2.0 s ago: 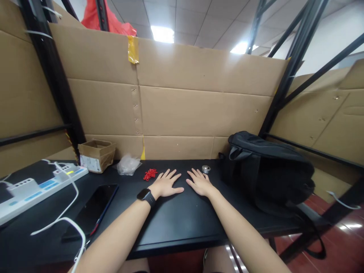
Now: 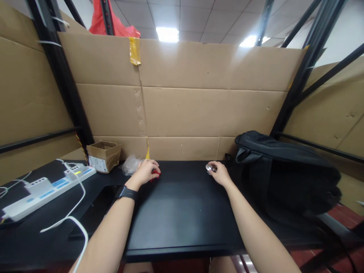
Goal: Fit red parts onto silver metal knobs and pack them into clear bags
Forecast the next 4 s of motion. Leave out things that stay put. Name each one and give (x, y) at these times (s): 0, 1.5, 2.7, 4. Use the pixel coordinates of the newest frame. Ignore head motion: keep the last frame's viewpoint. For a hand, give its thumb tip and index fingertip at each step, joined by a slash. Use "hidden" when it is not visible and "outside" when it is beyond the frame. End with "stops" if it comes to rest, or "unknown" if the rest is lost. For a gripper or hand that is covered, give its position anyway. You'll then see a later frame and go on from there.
silver metal knob: (210, 168) (186, 173) (185, 177) (196, 175)
small red part: hidden (184, 174) (187, 176) (198, 174)
left hand: (159, 175)/(160, 174) (186, 174)/(186, 176) (189, 180)/(188, 170) (158, 168)/(159, 167)
right hand: (211, 171)/(209, 165) (186, 181)/(187, 174) (190, 174)/(189, 178) (210, 169)/(210, 165)

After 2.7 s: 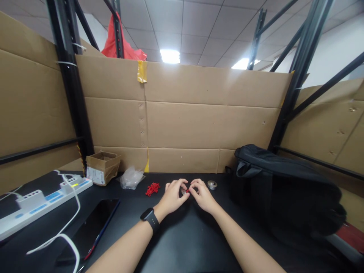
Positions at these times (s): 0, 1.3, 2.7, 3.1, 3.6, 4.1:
silver metal knob: (185, 192) (196, 190) (196, 190) (196, 190) (196, 190) hidden
silver metal knob: (212, 184) (211, 181) (186, 186) (186, 187) (185, 187) (190, 194)
small red part: (187, 190) (198, 188) hidden hidden hidden hidden
small red part: hidden (158, 180) (184, 186) (184, 187) (186, 187) (191, 193)
left hand: (189, 195)/(188, 184) (158, 181)/(158, 181) (184, 186)/(186, 189) (185, 187)/(187, 189) (185, 188)/(186, 190) (184, 195)/(190, 194)
right hand: (190, 188)/(189, 192) (211, 183)/(210, 178) (185, 195)/(187, 184) (186, 195)/(188, 187) (189, 188)/(188, 189) (192, 188)/(192, 190)

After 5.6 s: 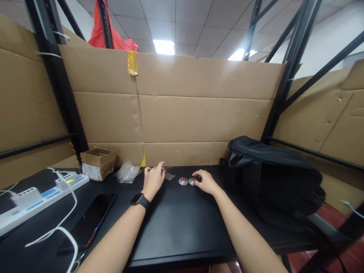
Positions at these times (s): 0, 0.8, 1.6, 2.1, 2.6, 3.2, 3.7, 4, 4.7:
silver metal knob: (192, 181) (192, 181) (188, 176) (185, 172) (186, 177) (197, 171) (197, 173) (194, 177) (193, 184)
silver metal knob: (183, 181) (182, 182) (180, 172) (182, 174) (182, 177) (194, 171) (193, 173) (191, 178) (191, 185)
clear plastic bag: (169, 176) hidden hidden hidden hidden (168, 172) (175, 176) (182, 179) (181, 179)
small red part: (195, 180) (193, 180) (192, 175) (189, 176) (187, 178) (198, 173) (198, 174) (196, 177) (193, 182)
left hand: (163, 171)/(166, 163) (182, 181)/(182, 182) (176, 171)/(178, 173) (181, 174)/(182, 176) (180, 175)/(181, 176) (170, 180)/(172, 176) (174, 184)/(178, 180) (173, 186)/(186, 186) (182, 196)/(190, 191)
right hand: (196, 181)/(193, 177) (195, 180)/(193, 180) (191, 175)/(191, 176) (187, 174)/(186, 175) (182, 184)/(183, 171) (194, 177)/(195, 167) (193, 178)/(193, 169) (192, 183)/(191, 176) (191, 190)/(190, 185)

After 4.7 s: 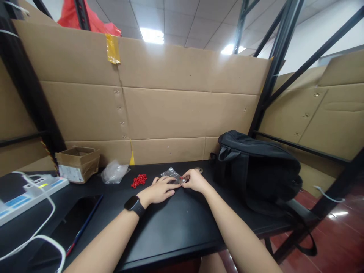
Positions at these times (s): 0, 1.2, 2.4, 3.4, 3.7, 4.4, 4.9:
left hand: (174, 192)/(182, 187) (173, 195)/(182, 190) (170, 198)/(180, 194) (170, 182)/(169, 185) (171, 181)/(168, 185) (170, 180)/(172, 179) (169, 181)/(170, 176)
right hand: (182, 185)/(181, 181) (176, 184)/(183, 180) (177, 180)/(181, 174) (183, 178)/(183, 182) (183, 180)/(182, 176) (181, 177)/(178, 177) (177, 183)/(176, 180)

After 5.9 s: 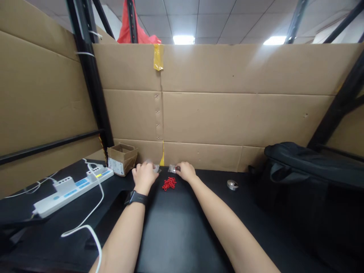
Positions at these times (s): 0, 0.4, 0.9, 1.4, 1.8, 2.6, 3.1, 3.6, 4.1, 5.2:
silver metal knob: (232, 184) (232, 184) (232, 184) (232, 182) (232, 182) (221, 177) (207, 181) stops
clear plastic bag: (155, 168) (155, 167) (220, 182) (227, 191) (224, 184) stops
small red part: hidden hidden hidden hidden hidden (183, 178) (202, 182) (203, 182) hidden (202, 182)
left hand: (157, 172)/(155, 168) (152, 170)/(153, 172) (197, 182)/(199, 182) (195, 190)/(202, 180) (173, 175)/(174, 175) (183, 180)/(182, 180) (202, 184)/(202, 179) (203, 182)/(203, 182) (204, 181)/(203, 180) (201, 182)/(201, 182)
right hand: (177, 172)/(176, 169) (182, 170)/(181, 168) (233, 184)/(231, 177) (231, 186)/(228, 179) (231, 187)/(228, 180) (221, 183)/(219, 173) (207, 190)/(206, 177) stops

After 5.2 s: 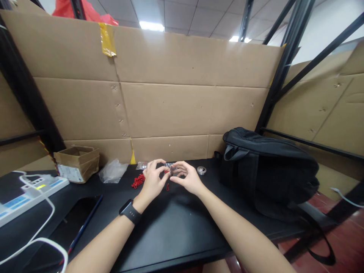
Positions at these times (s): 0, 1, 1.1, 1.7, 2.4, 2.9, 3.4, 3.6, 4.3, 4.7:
silver metal knob: (172, 171) (171, 173) (172, 174) (177, 179) (182, 186) stops
silver metal knob: (201, 170) (201, 170) (201, 170) (201, 170) (201, 170) (200, 169) (181, 165) (168, 170) stops
small red part: (169, 172) (173, 173) (173, 174) (177, 176) (185, 184) (185, 184) (185, 184) hidden hidden hidden
small red part: (168, 187) (168, 187) (168, 187) hidden hidden (170, 177) (169, 172) (169, 169) (168, 171) (172, 170)
left hand: (169, 172)/(170, 172) (172, 174)/(172, 176) (172, 174)/(172, 176) (176, 180)/(178, 177) (172, 189)/(170, 190) (172, 178)/(172, 177) (169, 170)/(170, 172) stops
right hand: (171, 180)/(174, 167) (175, 173)/(174, 173) (175, 173)/(174, 173) (180, 171)/(178, 173) (197, 173)/(194, 166) (202, 173)/(198, 169) (185, 170)/(183, 160) (172, 176)/(172, 164) (170, 179)/(171, 167) (171, 176)/(174, 167)

